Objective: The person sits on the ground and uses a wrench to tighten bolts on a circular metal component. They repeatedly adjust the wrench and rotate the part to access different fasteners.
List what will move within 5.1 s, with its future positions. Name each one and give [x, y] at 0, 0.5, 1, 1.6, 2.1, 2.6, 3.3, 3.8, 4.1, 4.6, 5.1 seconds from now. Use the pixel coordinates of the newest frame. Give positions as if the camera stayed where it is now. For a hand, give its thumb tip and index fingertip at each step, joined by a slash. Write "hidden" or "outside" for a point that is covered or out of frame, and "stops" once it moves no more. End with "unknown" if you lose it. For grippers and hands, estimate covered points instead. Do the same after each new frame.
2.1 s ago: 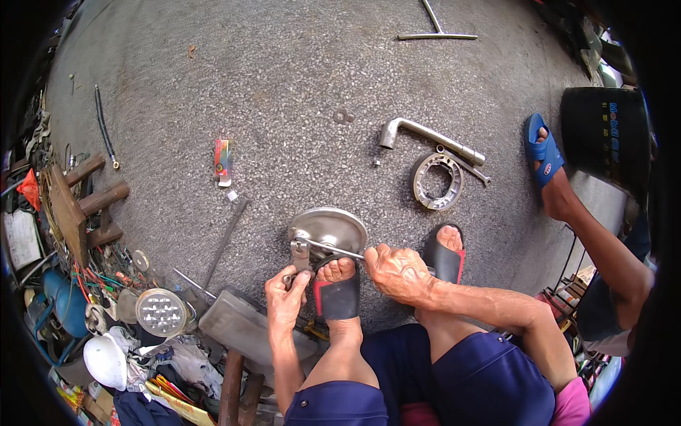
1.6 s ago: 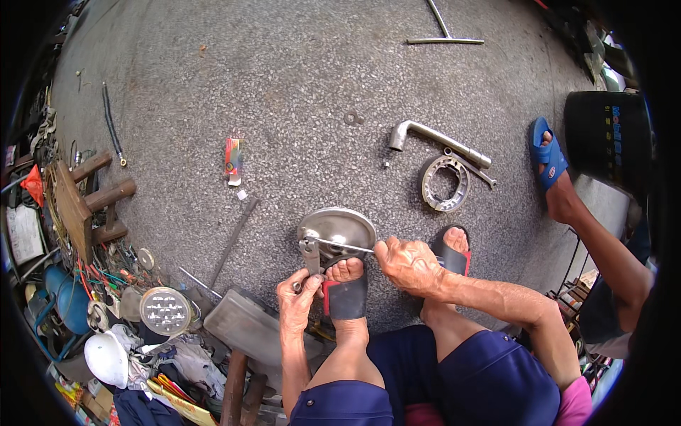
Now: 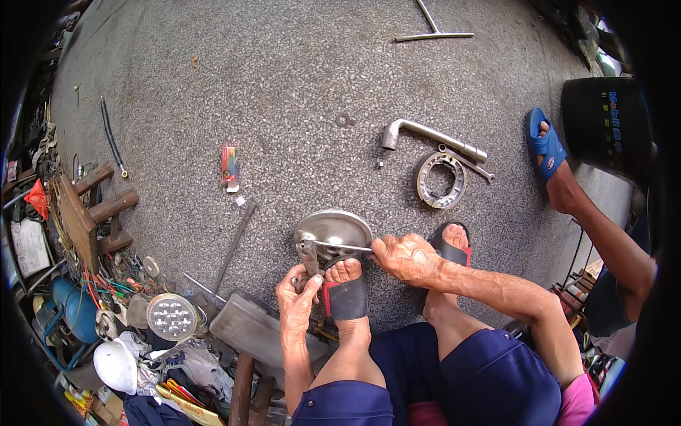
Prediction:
blue-handled flat screwdriver: [368, 250] [358, 252] [363, 258] [377, 257] [379, 265] [378, 261] [375, 245] [367, 242] [365, 247] [365, 243] [381, 233]
small metal bolt: [296, 282] hidden hidden hidden [300, 287] [286, 288] [290, 291] [294, 292] [294, 293] stops
left hand: [320, 275]/[317, 267] [319, 271]/[315, 265] [312, 254]/[315, 250] [310, 256]/[315, 260] [323, 277]/[320, 285] [308, 277]/[299, 263] [308, 276]/[310, 270] [315, 278]/[318, 278] [316, 279]/[314, 277] [312, 286]/[299, 276] [313, 285]/[307, 276]
right hand: [382, 262]/[381, 249] [384, 256]/[387, 253] [366, 258]/[382, 247] [369, 257]/[379, 246] [394, 266]/[398, 260] [400, 272]/[389, 252] [397, 254]/[390, 236] [388, 252]/[391, 243] [384, 255]/[387, 248] [373, 249]/[383, 238] [387, 244]/[402, 234]

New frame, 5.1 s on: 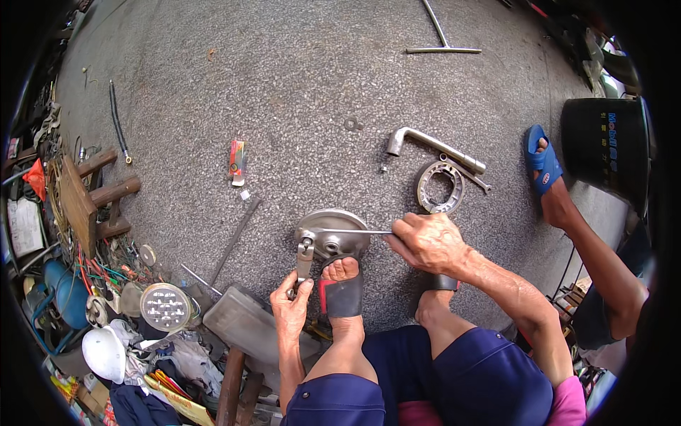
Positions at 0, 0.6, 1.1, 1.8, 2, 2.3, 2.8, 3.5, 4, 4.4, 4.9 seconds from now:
round silver drum brake plate: [333, 235] [333, 235] [333, 235] [340, 222] [363, 199] [372, 194] [379, 199] stops
flat metal brake lever arm: [304, 263] [291, 282] [265, 180] stops
blue-handled flat screwdriver: [386, 232] [393, 244] [408, 222] [415, 173] stops
small dark tabbed washer: [352, 125] [352, 125] [352, 125] [352, 125] [352, 125] [352, 125] [354, 111] [379, 177] [382, 202] [360, 222] [359, 223]
small metal bolt: [291, 293] [279, 304] [255, 227] hidden hidden hidden hidden [297, 232] [319, 256] [330, 254] [338, 250]
left hand: [310, 281]/[305, 272] [299, 289]/[300, 288] [272, 211]/[265, 205] [299, 213]/[306, 223] [324, 208]/[333, 216] [332, 209]/[339, 215] [347, 216]/[352, 216] [325, 212]/[330, 213] [348, 241]/[350, 239] [356, 238]/[356, 236] [362, 236]/[363, 235]
right hand: [387, 245]/[402, 237] [394, 255]/[410, 249] [402, 237]/[417, 237] [366, 217]/[376, 219] [385, 181]/[395, 185] [389, 170]/[402, 172] [359, 130]/[354, 122] [380, 174]/[381, 174] [390, 199]/[387, 197] [374, 226]/[374, 221] [370, 225]/[370, 222]

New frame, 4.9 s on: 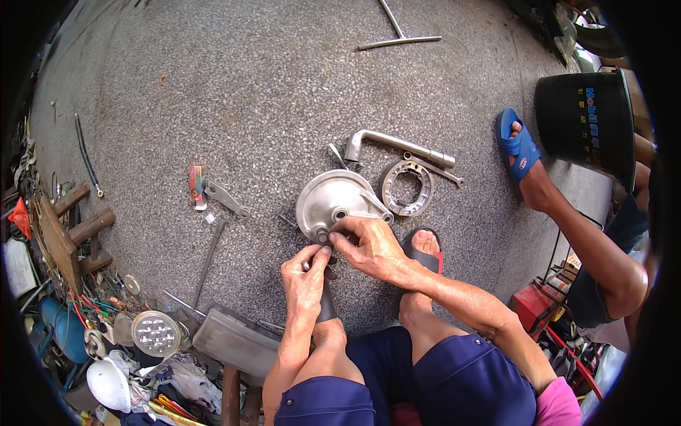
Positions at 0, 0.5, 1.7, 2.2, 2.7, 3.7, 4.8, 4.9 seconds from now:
round silver drum brake plate: [337, 208] [337, 208] [337, 208] [337, 208] [337, 208] [336, 214] [329, 232] [328, 231]
small dark tabbed washer: [322, 236] [322, 236] [321, 238] [322, 237] [321, 234] [314, 233] [299, 245] [299, 245]
small metal bolt: [305, 265] [303, 267] [307, 263] [307, 262] [277, 264] [305, 258] [272, 273] [242, 262]
left hand: [327, 248]/[329, 247] [325, 248]/[328, 247] [321, 247]/[320, 249] [320, 243]/[319, 248] [291, 245]/[291, 249] [316, 245]/[313, 228] [291, 257]/[287, 239] [259, 241]/[256, 232]
right hand: [333, 238]/[334, 234] [332, 237]/[338, 237] [331, 235]/[346, 239] [332, 236]/[346, 239] [359, 210]/[372, 216] [365, 216]/[383, 224] [355, 229]/[370, 238] [354, 230]/[368, 244]

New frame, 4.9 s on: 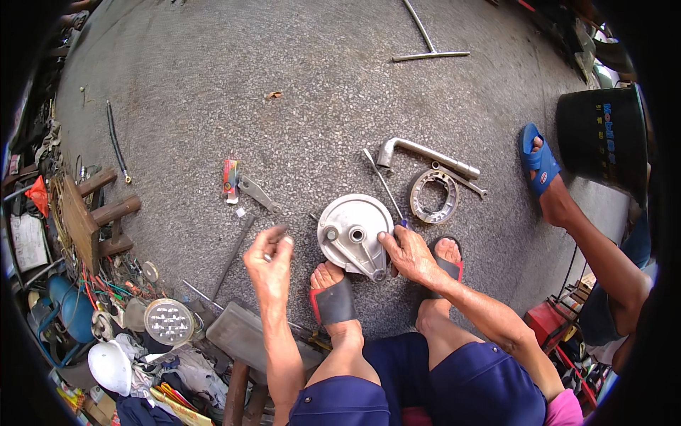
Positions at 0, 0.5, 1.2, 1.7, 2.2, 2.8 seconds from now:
flat metal brake lever arm: [259, 195] [255, 198] [325, 272] [332, 267] stops
small metal bolt: [268, 257] [282, 269] [302, 286] [309, 282] [307, 280] [313, 278]
left hand: [288, 238]/[285, 229] [266, 206]/[249, 202] [335, 277]/[322, 262] [333, 265]/[328, 260] stops
right hand: [381, 234]/[393, 249] [378, 240]/[392, 251] [377, 245]/[384, 259] [381, 238]/[395, 240] [342, 245]/[343, 243] [340, 257]/[344, 248]

